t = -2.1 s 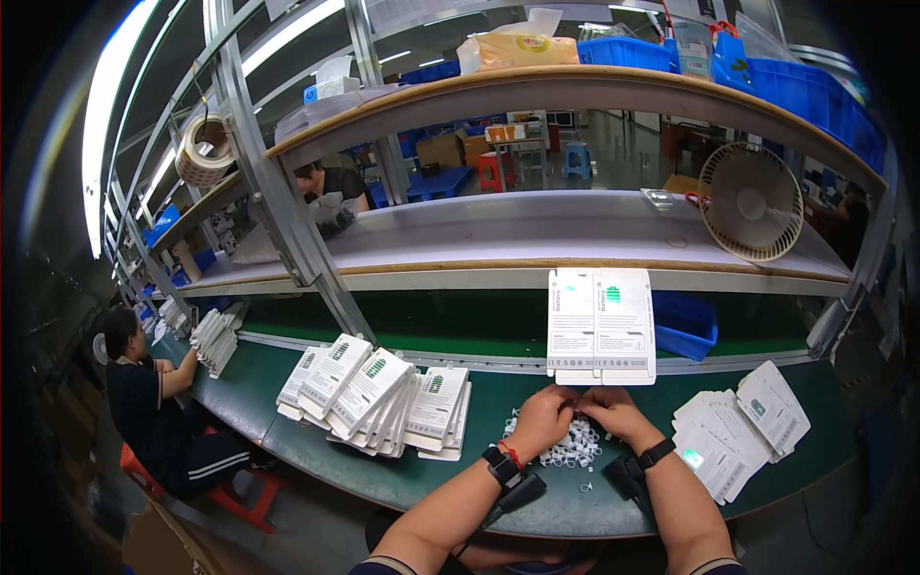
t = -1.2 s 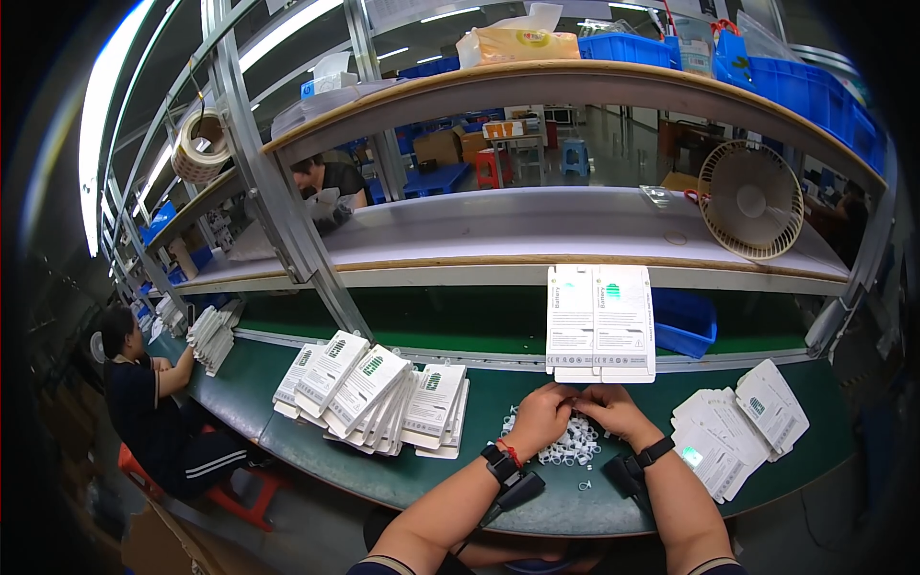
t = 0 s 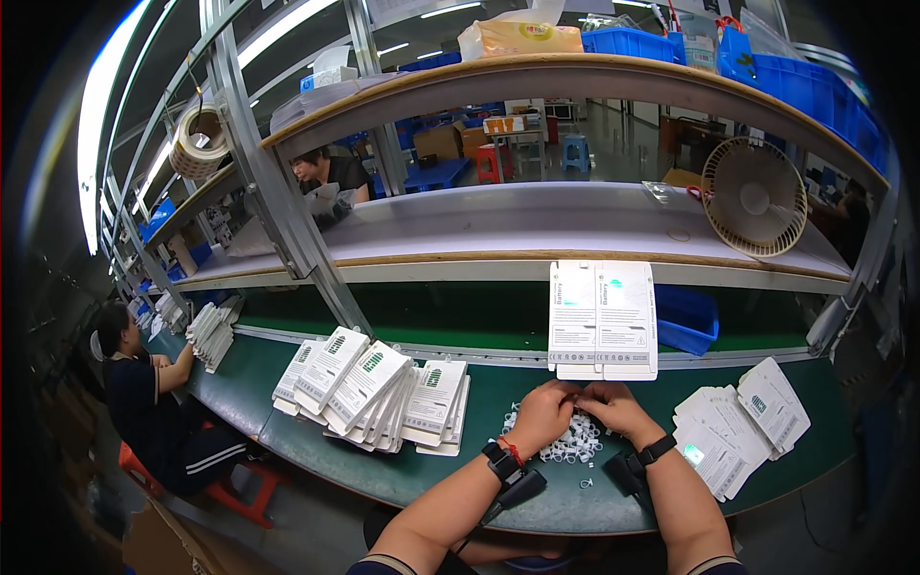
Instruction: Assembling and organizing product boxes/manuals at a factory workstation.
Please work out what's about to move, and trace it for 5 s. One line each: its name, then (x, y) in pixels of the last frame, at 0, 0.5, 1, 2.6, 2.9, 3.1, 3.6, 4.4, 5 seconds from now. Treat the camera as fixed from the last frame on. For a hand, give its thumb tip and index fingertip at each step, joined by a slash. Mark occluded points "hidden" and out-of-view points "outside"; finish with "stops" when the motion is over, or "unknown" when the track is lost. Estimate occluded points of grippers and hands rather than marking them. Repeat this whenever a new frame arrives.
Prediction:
right hand: (578, 404)/(579, 404) (577, 405)/(579, 405) (578, 405)/(579, 405) (577, 406)/(580, 408) (582, 405)/(585, 406) (575, 405)/(577, 403) (595, 395)/(599, 399) (597, 392)/(598, 397) (588, 395)/(594, 399)

